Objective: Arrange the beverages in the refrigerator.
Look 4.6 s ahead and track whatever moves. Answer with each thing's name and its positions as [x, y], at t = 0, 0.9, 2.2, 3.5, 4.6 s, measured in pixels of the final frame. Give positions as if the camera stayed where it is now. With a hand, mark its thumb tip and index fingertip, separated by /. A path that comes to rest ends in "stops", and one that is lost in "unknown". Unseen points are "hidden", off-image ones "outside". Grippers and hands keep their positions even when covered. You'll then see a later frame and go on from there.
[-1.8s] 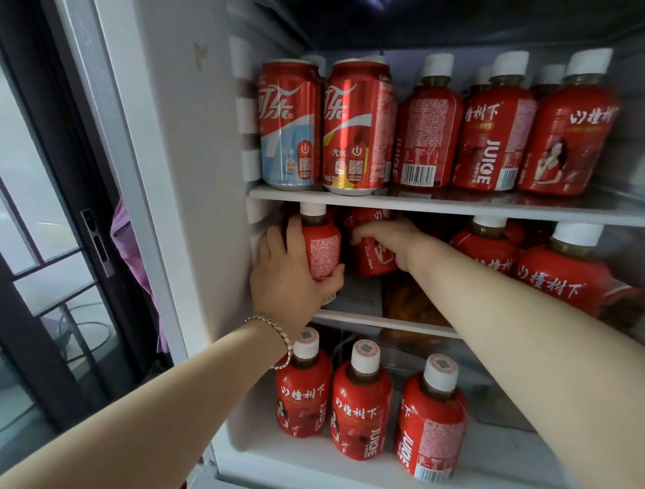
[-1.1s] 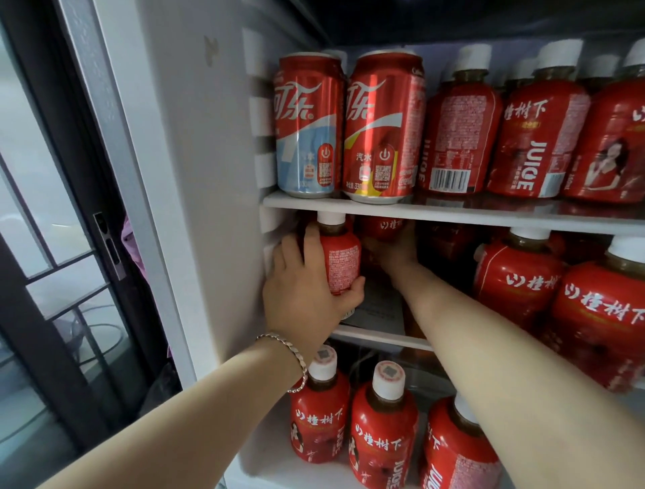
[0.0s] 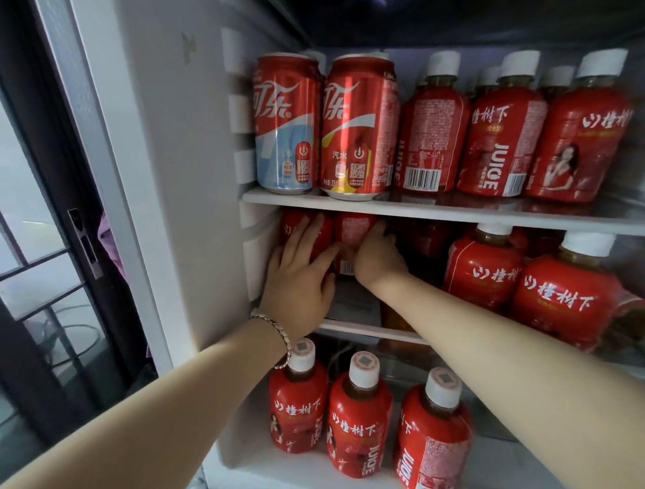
red juice bottle with white cap: [425, 242] hidden [351, 257] [363, 248] [363, 248]
red juice bottle with white cap: [484, 270] [484, 270] [484, 270] [484, 270] [407, 242]
left hand: [327, 275]/[337, 245] [327, 283]/[335, 253] [326, 276]/[322, 218] [325, 277]/[328, 228] [359, 273]/[377, 224]
right hand: [335, 240]/[377, 216] [401, 260]/[402, 244] [361, 277]/[362, 225] [355, 281]/[384, 236] [407, 249]/[423, 238]

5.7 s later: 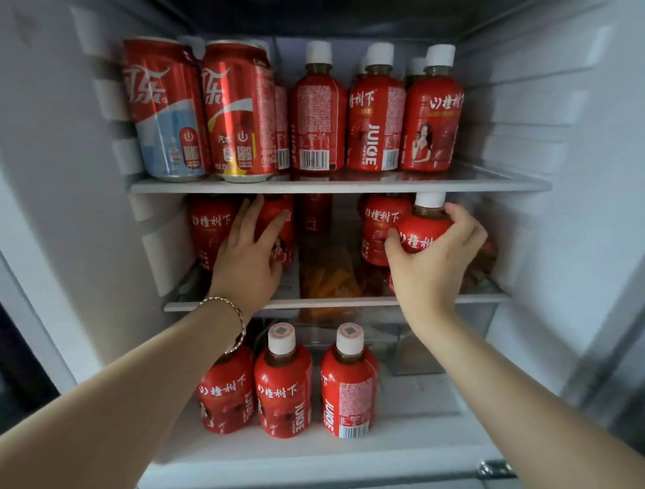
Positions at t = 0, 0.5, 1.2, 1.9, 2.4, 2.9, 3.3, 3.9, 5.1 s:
red juice bottle with white cap: [423, 238] [317, 231] [313, 221] hidden hidden hidden hidden hidden hidden
red juice bottle with white cap: [384, 230] [384, 230] [375, 219] [315, 232] stops
red juice bottle with white cap: hidden hidden hidden [384, 219] [384, 219] [381, 217] [379, 216] [373, 234] [351, 215]
left hand: [272, 257]/[281, 209] [272, 258]/[283, 208] [272, 259]/[283, 208] [271, 258]/[282, 208] [272, 261]/[281, 210] [272, 260]/[280, 211] [319, 256]/[336, 216] [317, 258]/[332, 218] [313, 261]/[331, 213]
right hand: [389, 230]/[441, 203] [296, 234]/[334, 222] [364, 227]/[399, 198] [328, 202]/[317, 198] [332, 193]/[308, 206] [367, 233]/[371, 205] [377, 230]/[372, 212] [387, 188]/[388, 191] [369, 232]/[374, 207]

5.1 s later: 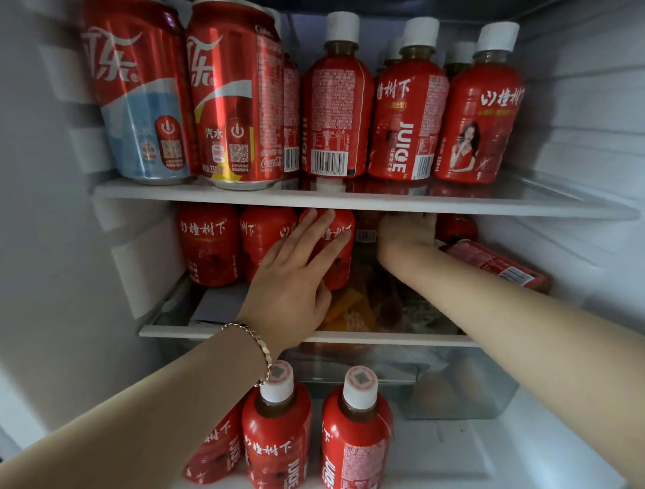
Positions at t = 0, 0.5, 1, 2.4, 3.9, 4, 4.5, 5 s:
red juice bottle with white cap: [496, 270] [460, 272] [411, 261] [435, 242] [410, 225] [409, 225] [420, 227] [420, 227]
left hand: [320, 282]/[345, 226] [323, 281]/[347, 225] [324, 278]/[345, 225] [323, 279]/[347, 225] [320, 281]/[345, 227] [319, 282]/[345, 227] [319, 280]/[341, 230] [307, 376]/[281, 361]
right hand: [386, 246]/[393, 216] [411, 231]/[421, 235] [407, 193]/[417, 191] [447, 201]/[458, 195] [410, 236]/[405, 241] [408, 235]/[403, 241] [380, 235]/[369, 231] [311, 457]/[349, 385]

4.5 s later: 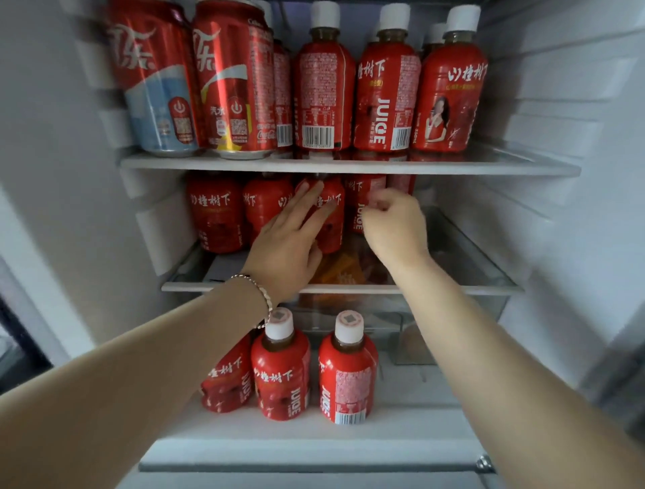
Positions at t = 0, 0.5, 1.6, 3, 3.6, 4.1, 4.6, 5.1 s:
red juice bottle with white cap: [227, 378] [227, 378] [227, 378] [227, 378] [227, 378] [227, 378] [207, 379] [405, 260]
red juice bottle with white cap: [280, 370] [286, 371] [386, 231] [387, 218] [374, 219] [370, 214] stops
red juice bottle with white cap: [348, 373] [343, 369] [444, 245] [425, 215] [406, 210] [412, 204] [412, 204] hidden
left hand: [314, 242]/[332, 197] [304, 321]/[282, 310] [408, 204]/[392, 192] [425, 243]/[400, 187] [384, 235]/[398, 174] [272, 251]/[280, 237] [235, 310]/[213, 317] [353, 254]/[349, 239]
right hand: [366, 201]/[357, 198] [309, 386]/[342, 332] [404, 243]/[447, 207] [394, 207]/[405, 188] [396, 200]/[410, 183] [354, 245]/[350, 221] [194, 394]/[228, 326] [356, 255]/[422, 209]

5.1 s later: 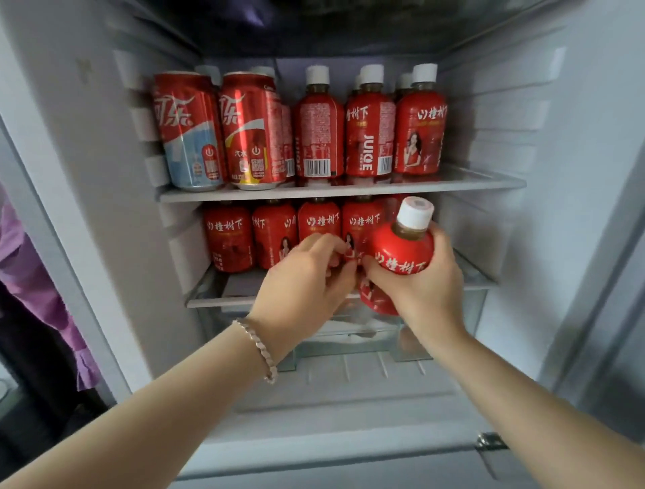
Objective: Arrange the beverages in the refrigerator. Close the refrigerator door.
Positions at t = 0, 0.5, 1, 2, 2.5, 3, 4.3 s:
red juice bottle with white cap: [397, 258] [403, 234] [404, 229] [418, 233] [418, 233] [418, 233] hidden
left hand: [355, 260]/[350, 249] [313, 278]/[312, 278] [314, 275]/[312, 278] unknown
right hand: [358, 260]/[406, 221] [378, 224]/[415, 196] [383, 252]/[409, 239] unknown

